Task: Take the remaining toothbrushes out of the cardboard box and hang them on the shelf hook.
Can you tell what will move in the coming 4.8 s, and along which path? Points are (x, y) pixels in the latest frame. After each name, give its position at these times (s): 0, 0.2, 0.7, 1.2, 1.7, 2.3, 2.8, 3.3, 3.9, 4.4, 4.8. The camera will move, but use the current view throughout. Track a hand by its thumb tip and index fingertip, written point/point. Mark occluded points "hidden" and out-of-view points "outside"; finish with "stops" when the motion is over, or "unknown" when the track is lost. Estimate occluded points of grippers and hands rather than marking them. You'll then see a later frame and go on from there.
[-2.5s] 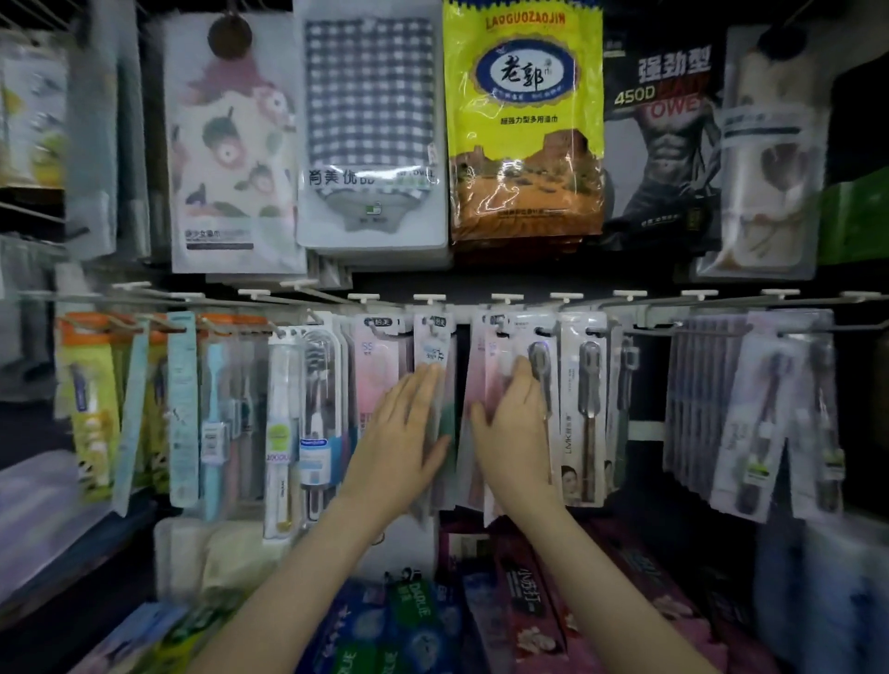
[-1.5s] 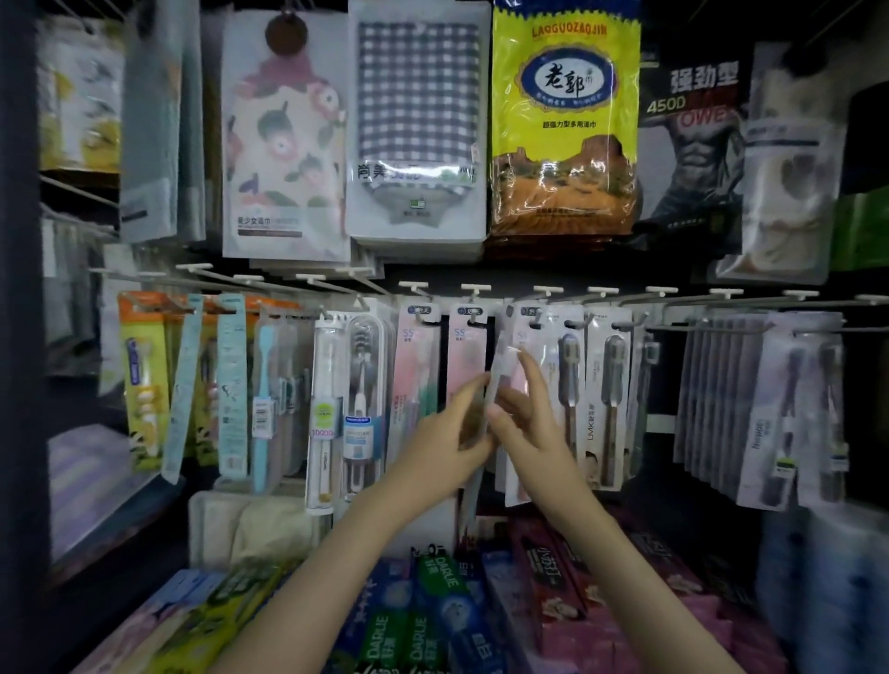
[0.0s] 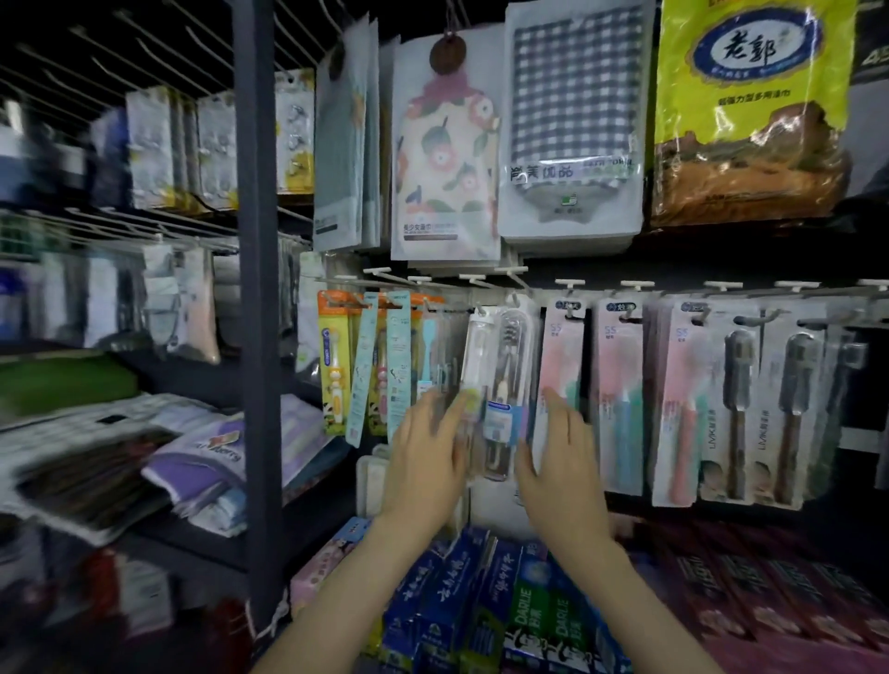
blue toothbrush in clear case: (428, 372) (428, 372) (422, 383) (436, 380) (434, 380) (385, 386) (369, 398) (357, 414) (387, 422) (389, 426) (381, 423)
pink toothbrush in clear case: hidden hidden hidden hidden hidden (428, 364) (434, 385) (429, 398) (417, 419) (407, 422) (401, 418)
left hand: (454, 435)/(461, 389) (387, 434)/(393, 390) (406, 368)/(413, 346) (439, 356)/(431, 356) (436, 350)/(430, 354) (379, 358)/(378, 358) (369, 360)/(373, 357) (372, 358)/(369, 370) (386, 376)/(408, 383) stops
right hand: (520, 440)/(545, 387) (441, 426)/(458, 379) (414, 377)/(435, 358) (423, 374)/(446, 336) (420, 375)/(440, 326) (413, 367)/(449, 323) (425, 362)/(444, 340) (411, 373)/(435, 353) (398, 387)/(415, 375) (390, 397)/(406, 384) (380, 399)/(389, 381)

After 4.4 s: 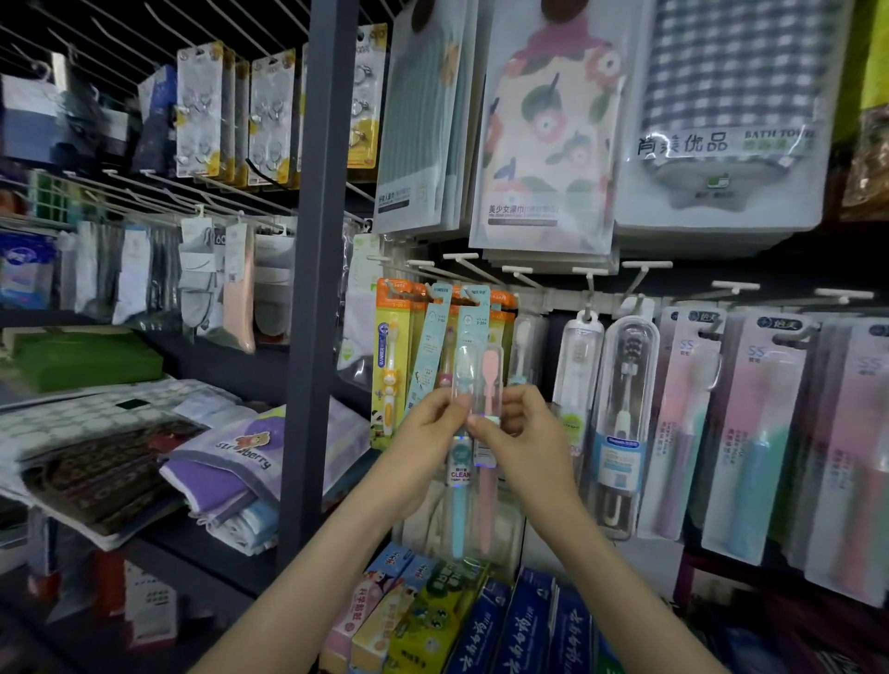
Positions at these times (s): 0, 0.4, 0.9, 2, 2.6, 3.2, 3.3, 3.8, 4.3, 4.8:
blue toothbrush in clear case: (461, 452) (452, 447) (431, 433) (439, 425) (432, 473) (429, 467) (425, 454) (429, 432) (426, 433) (438, 433)
pink toothbrush in clear case: (486, 449) (477, 443) (454, 431) (459, 426) (454, 473) (451, 464) (448, 453) (452, 428) (447, 431) (462, 431)
white toothbrush in clear case: (524, 361) (524, 361) (520, 373) (509, 419) (476, 471) (478, 463) (485, 443) (504, 403) (504, 396) (522, 351)
left hand: (464, 395)/(483, 404) (465, 394)/(479, 401) (442, 376)/(456, 387) (453, 377)/(462, 391) (458, 430)/(460, 415) (449, 427)/(457, 407) (445, 412)/(449, 391) (449, 392)/(449, 383) (447, 397)/(447, 381) (465, 393)/(470, 381)
right hand: (466, 415)/(487, 401) (453, 416)/(464, 395) (496, 387)/(540, 340) (509, 384)/(504, 373) (470, 434)/(464, 432) (465, 429)/(479, 395) (476, 417)/(492, 384) (501, 363)/(520, 346) (502, 362)/(526, 355) (474, 370)/(493, 346)

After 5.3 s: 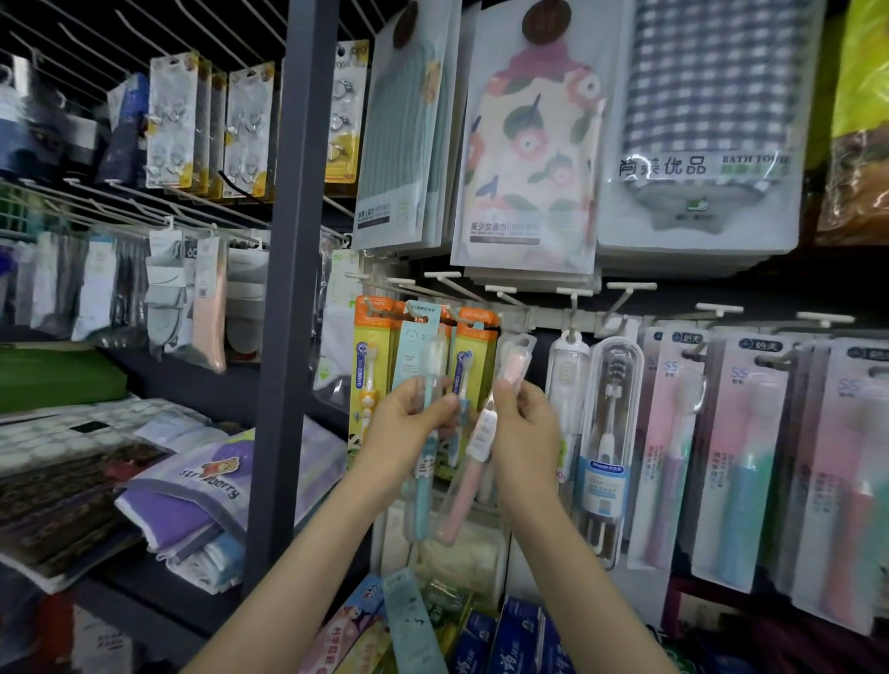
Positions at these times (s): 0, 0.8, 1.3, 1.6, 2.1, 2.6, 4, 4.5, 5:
blue toothbrush in clear case: (425, 445) (417, 443) (397, 452) (424, 467) (472, 458) (492, 426) stops
pink toothbrush in clear case: (483, 438) (491, 435) (488, 424) (500, 399) hidden hidden hidden hidden hidden
yellow kids' toothbrush pack with teal back: (413, 368) (413, 368) (413, 368) (413, 368) (413, 368) (413, 368) (402, 407) (410, 384) (402, 379)
left hand: (451, 397)/(457, 384) (437, 389)/(439, 392) (420, 402)/(426, 400) (442, 416)/(438, 406) (481, 426)/(494, 414) (459, 414)/(461, 391) (413, 449)/(407, 410) (364, 417)/(364, 376) (338, 386)/(334, 335)
right hand: (502, 377)/(487, 386) (481, 375)/(503, 373) (480, 379)/(509, 374) (457, 400)/(510, 364) (461, 386)/(473, 374) (481, 354)/(504, 339) (396, 407)/(426, 372) (390, 381)/(422, 364) (388, 373)/(414, 353)

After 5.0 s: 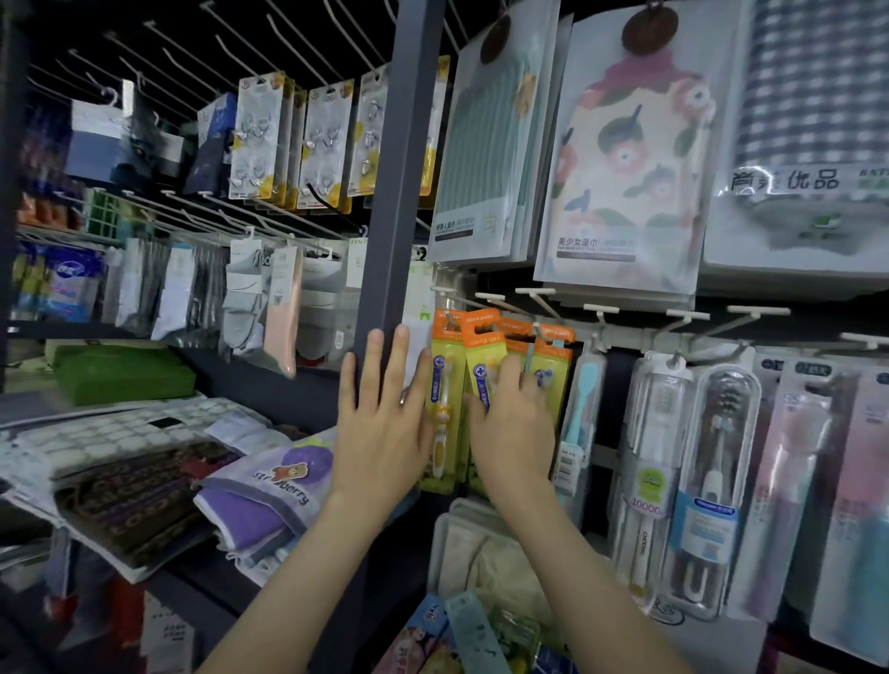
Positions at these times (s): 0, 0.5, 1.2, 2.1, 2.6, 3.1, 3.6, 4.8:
yellow kids' toothbrush pack (blue brush): (547, 389) (547, 389) (535, 403) (524, 443) (533, 436) (493, 434) (445, 432) (446, 435)
yellow kids' toothbrush pack with teal back: hidden hidden hidden (548, 349) (548, 349) (548, 349) (536, 402) (547, 409)
left hand: (419, 400)/(417, 348) (427, 403)/(431, 353) (464, 429)/(493, 371) (484, 445)/(483, 355) (495, 420)/(491, 338) (505, 400)/(502, 381) (465, 377)/(448, 361) (465, 397)/(433, 358)
right hand: (468, 389)/(495, 369) (479, 385)/(505, 382) (523, 409)/(573, 365) (505, 458)/(557, 400) (508, 452)/(560, 396) (471, 441)/(522, 382) (517, 418)/(551, 362) (529, 415)/(576, 374)

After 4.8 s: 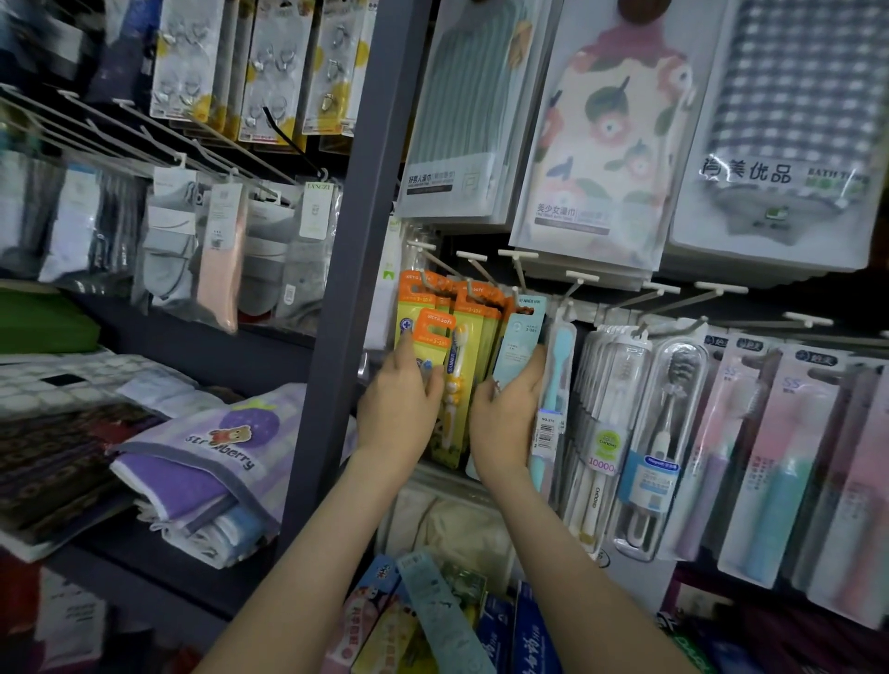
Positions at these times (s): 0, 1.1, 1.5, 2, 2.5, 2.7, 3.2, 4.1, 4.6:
yellow kids' toothbrush pack (blue brush): (421, 396) (420, 405) (418, 413) (404, 427) (407, 433) (411, 429) (426, 425) (472, 393) (502, 377)
yellow kids' toothbrush pack with teal back: (511, 375) (500, 385) (503, 381) (486, 391) (505, 372) (503, 380) (503, 378) (518, 347) hidden
left hand: (435, 360)/(402, 319) (438, 367)/(414, 337) (439, 365)/(415, 336) (427, 372)/(411, 358) (433, 381)/(409, 364) (441, 378)/(416, 354) (448, 372)/(424, 352) (445, 331)/(448, 302) (410, 362)/(406, 315)
right hand: (493, 380)/(541, 342) (482, 374)/(512, 358) (509, 368)/(514, 347) (468, 380)/(504, 364) (491, 361)/(533, 348) (490, 359)/(528, 356) (487, 375)/(524, 354) (457, 381)/(503, 328) (495, 352)/(542, 318)

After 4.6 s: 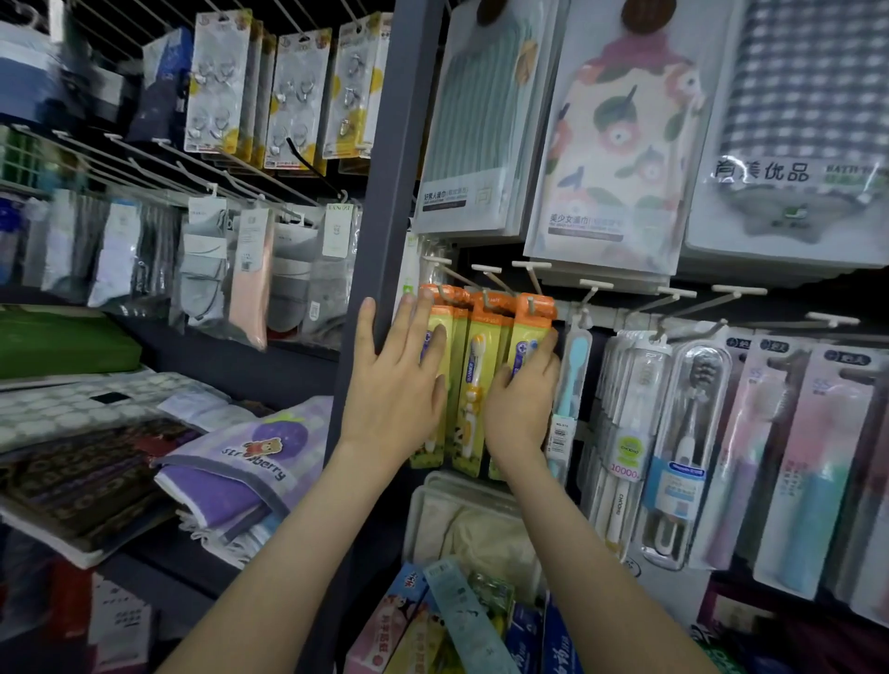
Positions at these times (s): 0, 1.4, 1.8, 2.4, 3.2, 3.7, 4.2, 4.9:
yellow kids' toothbrush pack with teal back (pink brush): (468, 618) (482, 538) (463, 461) (505, 410) (523, 392) (518, 381) (526, 382) (526, 382)
yellow kids' toothbrush pack (blue brush): (521, 385) (542, 380) (542, 380) (542, 380) hidden hidden hidden hidden
left hand: (430, 373)/(425, 327) (456, 547)/(463, 516) (447, 474)/(447, 477) (450, 399)/(449, 339) (429, 385)/(430, 318) (444, 358)/(411, 316) (443, 392)/(429, 325) (478, 398)/(476, 340)
right hand: (514, 361)/(560, 326) (492, 554)/(487, 505) (444, 461)/(468, 412) (488, 378)/(526, 354) (501, 361)/(554, 347) (490, 376)/(552, 330) (466, 388)/(484, 327) (501, 393)/(514, 342)

